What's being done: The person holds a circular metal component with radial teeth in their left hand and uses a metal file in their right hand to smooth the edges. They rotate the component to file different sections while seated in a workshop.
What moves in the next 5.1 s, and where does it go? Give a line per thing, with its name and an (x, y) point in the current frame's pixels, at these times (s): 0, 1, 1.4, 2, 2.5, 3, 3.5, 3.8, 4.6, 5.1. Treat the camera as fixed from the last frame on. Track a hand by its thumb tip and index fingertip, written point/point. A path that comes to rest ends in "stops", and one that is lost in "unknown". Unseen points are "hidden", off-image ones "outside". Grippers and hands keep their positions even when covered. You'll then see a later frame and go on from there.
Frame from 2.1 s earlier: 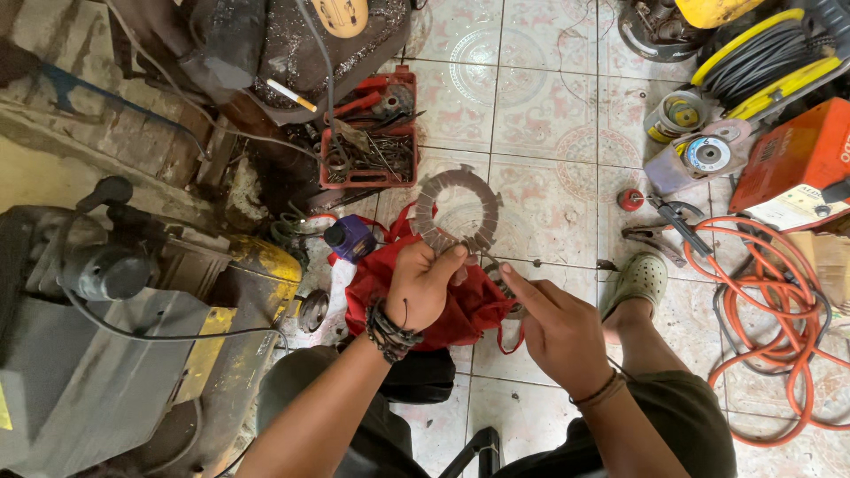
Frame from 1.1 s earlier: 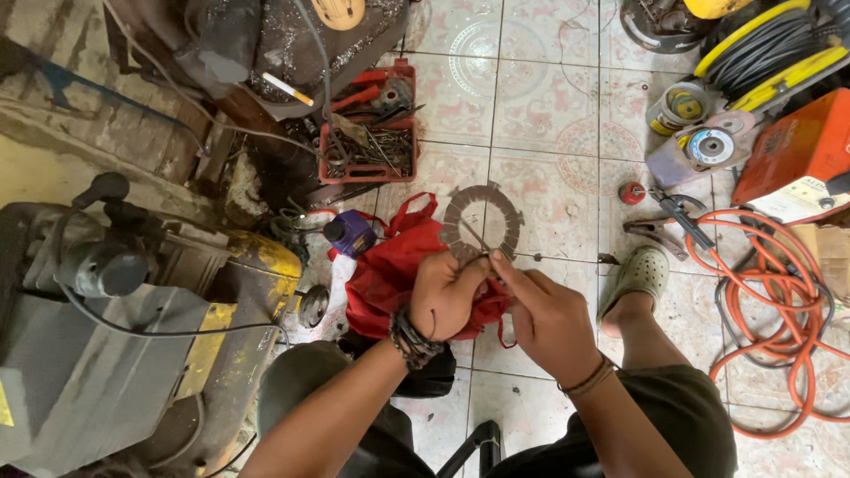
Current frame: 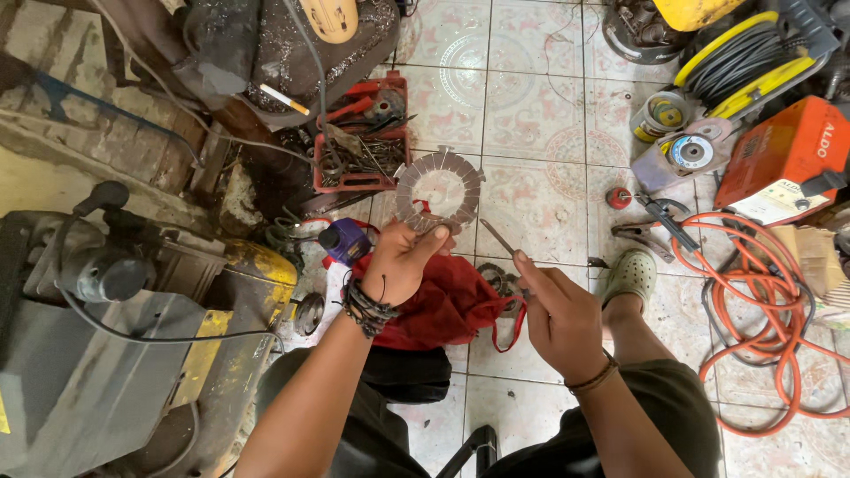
toothed metal clutch plate ring: (440, 193) (434, 208) (441, 214) (467, 216) (496, 224) (470, 207) (457, 203) (472, 217) (472, 219) (461, 212)
thin metal hacksaw blade: (509, 248) (482, 242) (477, 240) (543, 262) (545, 269) (489, 246) (484, 252) (481, 243) (477, 243) (481, 251)
left hand: (446, 228)/(448, 255) (449, 246)/(460, 258) (460, 250)/(466, 284) (472, 249)/(469, 274) (481, 260)/(480, 282) (461, 241)/(451, 271) (449, 236)/(435, 268) (465, 249)/(448, 280) (461, 251)/(458, 284) (455, 244)/(435, 277)
right hand: (542, 289)/(516, 255) (510, 297)/(491, 251) (503, 294)/(482, 253) (534, 273)/(553, 228) (543, 274)/(565, 232) (519, 302)/(499, 255) (517, 304)/(495, 260) (513, 297)/(491, 255) (508, 292)/(482, 253) (513, 302)/(491, 259)

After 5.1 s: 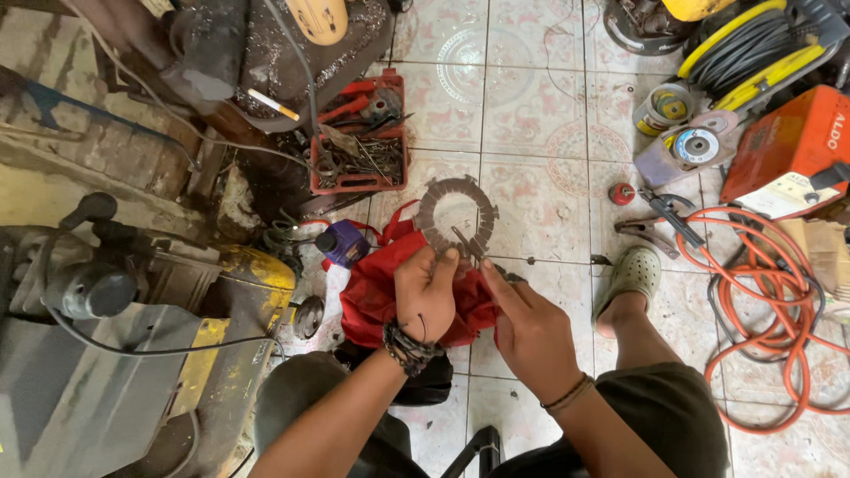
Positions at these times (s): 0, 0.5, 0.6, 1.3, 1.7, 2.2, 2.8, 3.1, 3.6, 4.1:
toothed metal clutch plate ring: (456, 216) (396, 184) (405, 191) (458, 235) (438, 229) (449, 267) (440, 249) (440, 260) (410, 253) (394, 240)
thin metal hacksaw blade: (477, 256) (515, 264) (505, 259) (481, 283) (468, 275) (480, 314) (475, 294) (475, 307) (481, 291) (424, 285)
left hand: (450, 249)/(430, 284) (403, 221)/(411, 232) (409, 229)/(413, 240) (445, 254)/(443, 266) (408, 246)/(410, 258) (440, 285)/(434, 302) (447, 286)/(451, 286) (455, 298)/(461, 309) (419, 290)/(430, 299) (396, 281)/(407, 288)
right hand: (511, 307)/(487, 264) (519, 287)/(512, 243) (501, 283)/(506, 238) (478, 254)/(490, 225) (462, 245)/(471, 214) (472, 285)/(479, 252) (469, 274)/(485, 232) (470, 283)/(490, 241) (485, 305)/(487, 263) (465, 328)/(433, 296)

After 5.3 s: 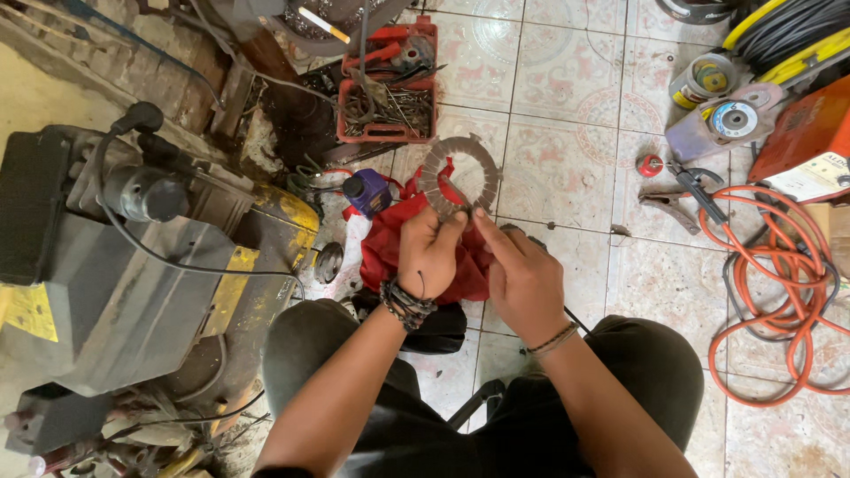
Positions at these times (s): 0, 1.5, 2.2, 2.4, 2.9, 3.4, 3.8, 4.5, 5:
toothed metal clutch plate ring: (460, 178) (440, 165) (456, 169) (444, 164) (432, 163) (435, 168) (430, 163) (440, 164) (442, 169)
left hand: (458, 215)/(464, 232) (440, 199)/(443, 226) (457, 201)/(458, 223) (443, 200)/(447, 222) (434, 198)/(442, 217) (435, 202)/(442, 222) (432, 198)/(442, 215) (436, 200)/(441, 221) (439, 200)/(442, 227)

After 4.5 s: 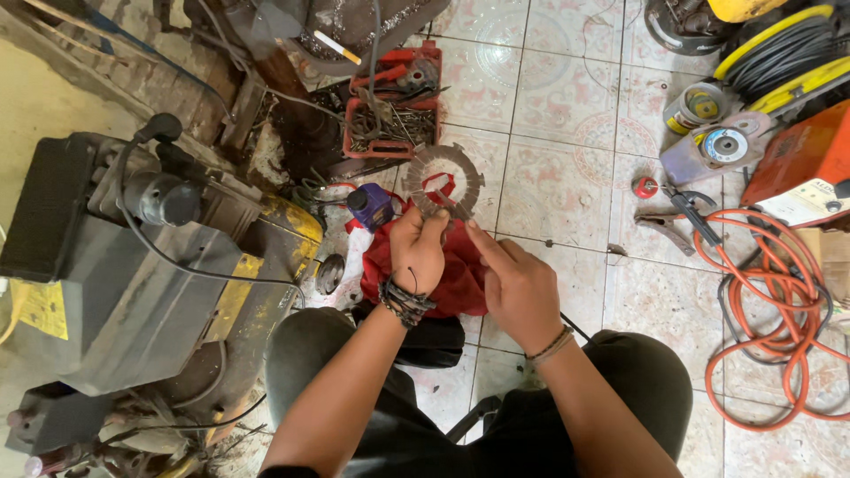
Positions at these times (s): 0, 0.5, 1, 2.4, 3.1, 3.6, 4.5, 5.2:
toothed metal clutch plate ring: (444, 182) (446, 187) (407, 159) (458, 190) (412, 164) (424, 173) (461, 193) (460, 191)
left hand: (439, 216)/(444, 236) (442, 216)/(444, 241) (414, 200)/(419, 214) (454, 226)/(460, 245) (414, 203)/(424, 211) (426, 208)/(438, 220) (456, 223)/(460, 244) (460, 224)/(464, 242)

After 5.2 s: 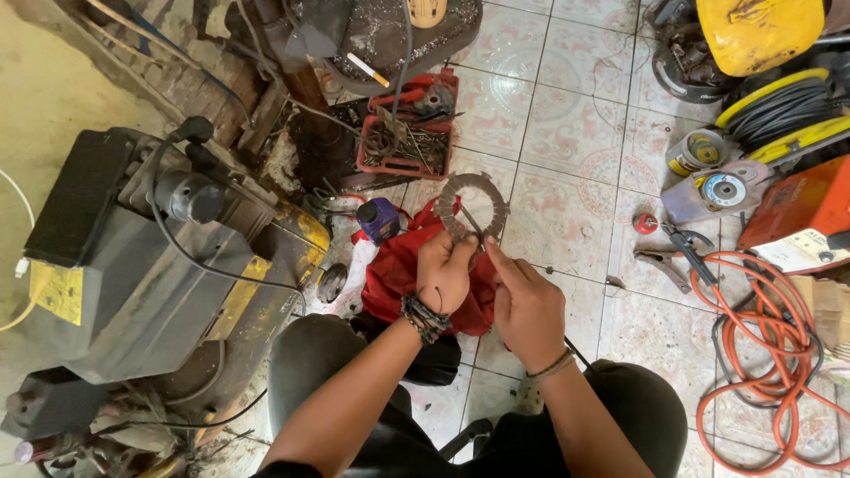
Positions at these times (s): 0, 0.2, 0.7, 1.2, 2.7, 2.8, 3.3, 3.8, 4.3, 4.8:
toothed metal clutch plate ring: (471, 210) (462, 199) (456, 202) (457, 200) (438, 185) (440, 186) (450, 195) (470, 211) (417, 179) (434, 185)
thin metal hacksaw blade: (479, 232) (483, 237) (478, 241) (472, 234) (482, 245) (480, 244) (476, 243) (473, 233) (471, 248) (476, 243)
left hand: (469, 241)/(471, 259) (455, 228)/(457, 250) (454, 232)/(453, 255) (453, 229)/(454, 252) (439, 220)/(445, 240) (440, 218)/(446, 240) (453, 228)/(459, 249) (467, 242)/(472, 264) (417, 212)/(429, 225) (437, 220)/(447, 232)

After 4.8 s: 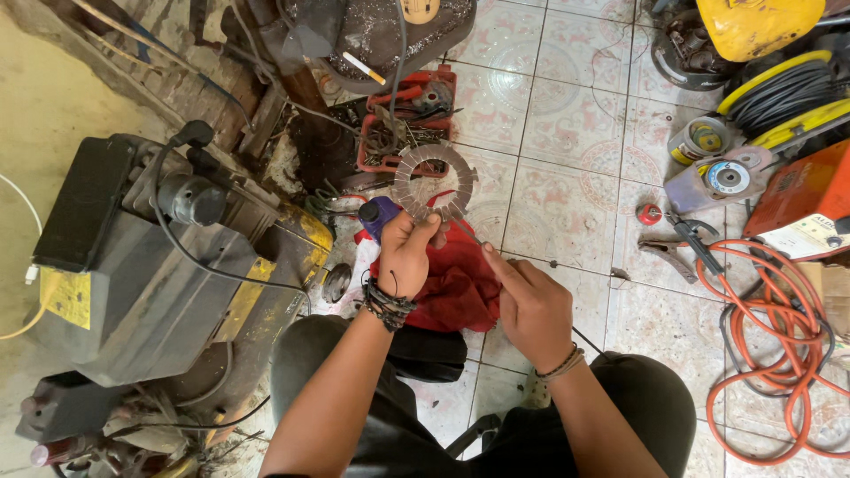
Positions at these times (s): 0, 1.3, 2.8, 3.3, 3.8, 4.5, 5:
toothed metal clutch plate ring: (434, 183) (451, 197) (468, 202) (497, 223) (499, 224) (492, 230) (490, 225)
thin metal hacksaw blade: (477, 239) (474, 235) (530, 277) stops
left hand: (437, 218)/(448, 229) (449, 231)/(456, 249) (480, 240)/(480, 257) (498, 256)/(499, 279) (491, 258)/(493, 275) (478, 249)/(488, 276) (489, 258)/(494, 259)
right hand: (517, 280)/(486, 250) (510, 280)/(481, 244) (534, 245)/(529, 224) (525, 252)/(518, 253) (523, 251)/(515, 262) (522, 251)/(511, 250) (517, 254)/(510, 271)

